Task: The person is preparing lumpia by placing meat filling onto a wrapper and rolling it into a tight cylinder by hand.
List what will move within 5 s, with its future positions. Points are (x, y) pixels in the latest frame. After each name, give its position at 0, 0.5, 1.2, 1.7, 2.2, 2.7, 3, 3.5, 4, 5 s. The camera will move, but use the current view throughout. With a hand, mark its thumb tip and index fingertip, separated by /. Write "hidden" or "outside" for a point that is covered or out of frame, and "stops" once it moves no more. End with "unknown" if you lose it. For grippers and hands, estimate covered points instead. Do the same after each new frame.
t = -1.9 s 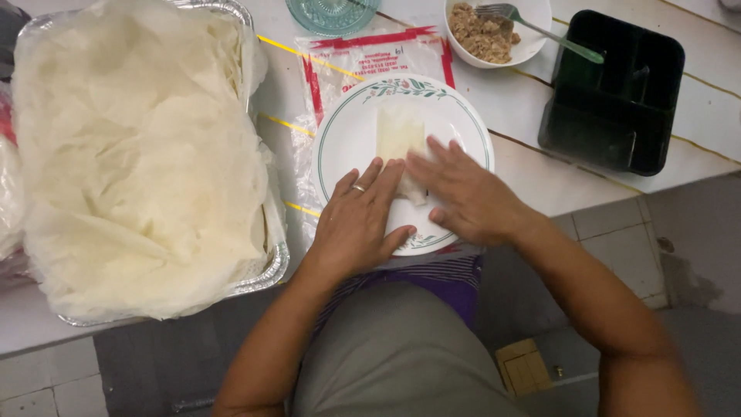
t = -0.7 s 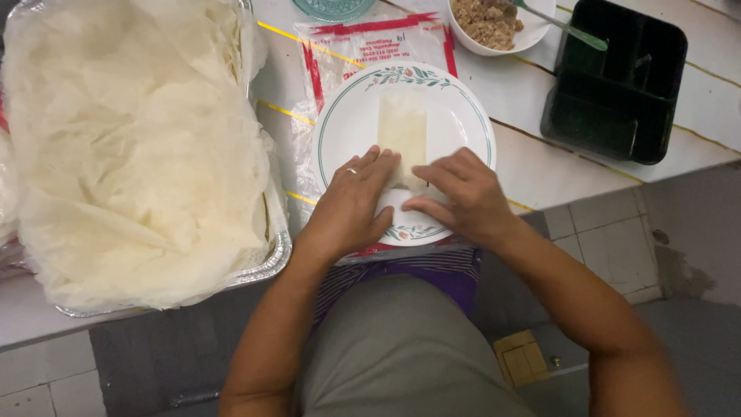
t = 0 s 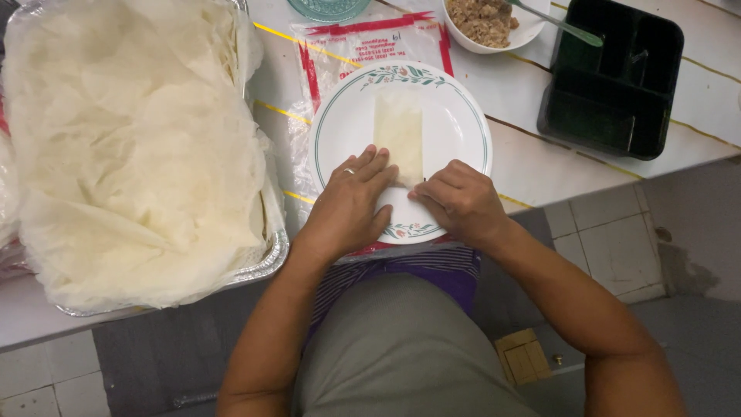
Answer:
left hand: (390, 206)/(398, 172) (393, 210)/(400, 170) (384, 196)/(391, 182) (386, 186)/(391, 184) (386, 185)/(393, 180) (387, 174)/(390, 178) (387, 168)/(394, 166) (382, 169)/(390, 158) (384, 171)/(389, 167) (384, 171)/(389, 166)
right hand: (416, 191)/(418, 190) (412, 193)/(411, 181) (408, 193)/(407, 181) (408, 188)/(406, 181) (407, 185)/(409, 176) (407, 186)/(408, 173) (412, 177)/(411, 155) (415, 171)/(414, 154) (422, 181)/(419, 166) (425, 175)/(429, 155)

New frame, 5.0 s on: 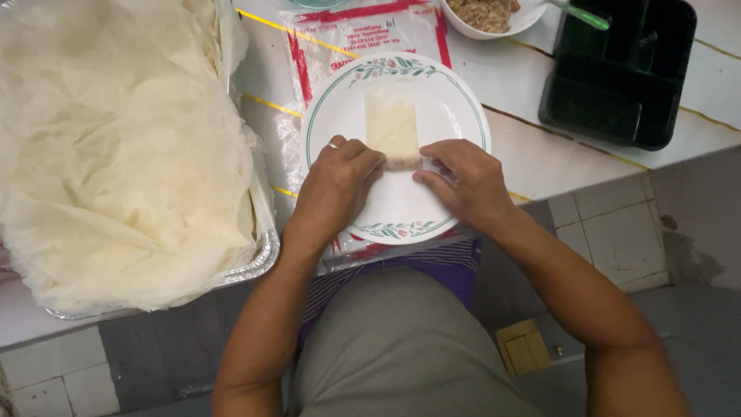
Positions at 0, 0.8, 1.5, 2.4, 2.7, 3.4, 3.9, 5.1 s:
left hand: (376, 166)/(381, 162) (378, 169)/(381, 164) (376, 168)/(380, 161) (382, 161)/(391, 158) (381, 157)/(389, 158) (382, 153)/(398, 150) (382, 149)/(395, 147) (377, 147)/(389, 144)
right hand: (420, 169)/(423, 149) (416, 168)/(412, 159) (412, 169)/(410, 154) (414, 164)/(407, 154) (410, 167)/(405, 153) (409, 156)/(408, 148) stops

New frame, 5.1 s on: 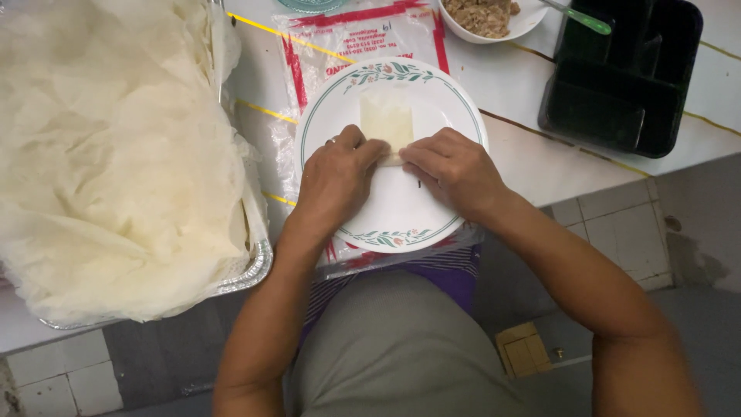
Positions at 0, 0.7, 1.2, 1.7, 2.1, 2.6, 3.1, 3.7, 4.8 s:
right hand: (407, 164)/(403, 156) (400, 160)/(393, 149) (401, 160)/(393, 148) (401, 155)/(397, 149) (407, 157)/(405, 142) (406, 156)/(405, 145) (402, 153)/(404, 127) (400, 144)/(397, 139) (408, 150)/(405, 132)

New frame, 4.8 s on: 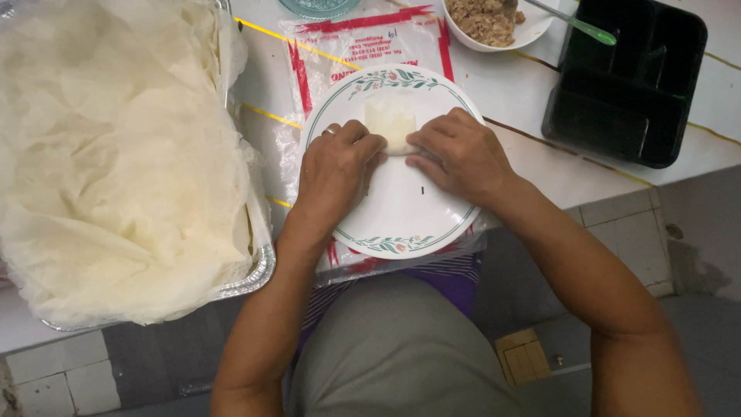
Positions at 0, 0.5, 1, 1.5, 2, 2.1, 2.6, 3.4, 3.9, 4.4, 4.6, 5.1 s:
left hand: (376, 150)/(381, 150) (376, 152)/(378, 144) (376, 147)/(378, 146) (377, 146)/(379, 143) (377, 146)/(377, 146) (375, 145)/(377, 144) (373, 142)/(375, 141) (370, 135)/(375, 133) (375, 135)/(381, 130) (377, 132)/(380, 126) (374, 131)/(377, 125) (374, 126)/(377, 123)
right hand: (412, 157)/(410, 140) (404, 150)/(402, 140) (404, 149)/(404, 138) (409, 147)/(407, 128) (407, 143)/(405, 135) (406, 140)/(405, 134) (405, 145)/(402, 129) (404, 134)/(403, 125) (408, 134)/(406, 109) (405, 126)/(402, 121) (402, 130)/(403, 120) (404, 121)/(403, 112)

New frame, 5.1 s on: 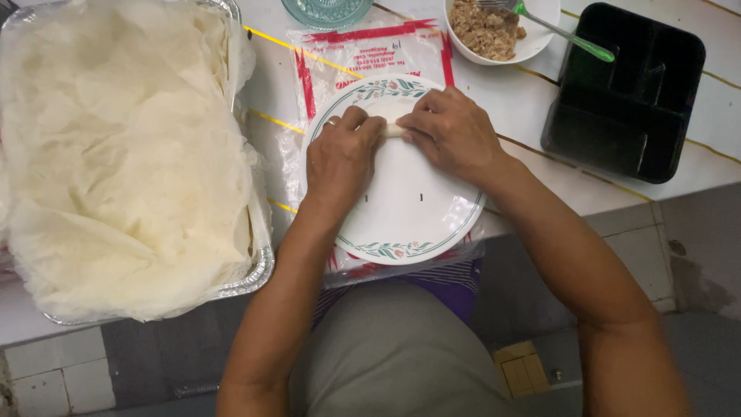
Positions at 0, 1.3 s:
left hand: (376, 135)/(380, 131) (368, 126)/(375, 108)

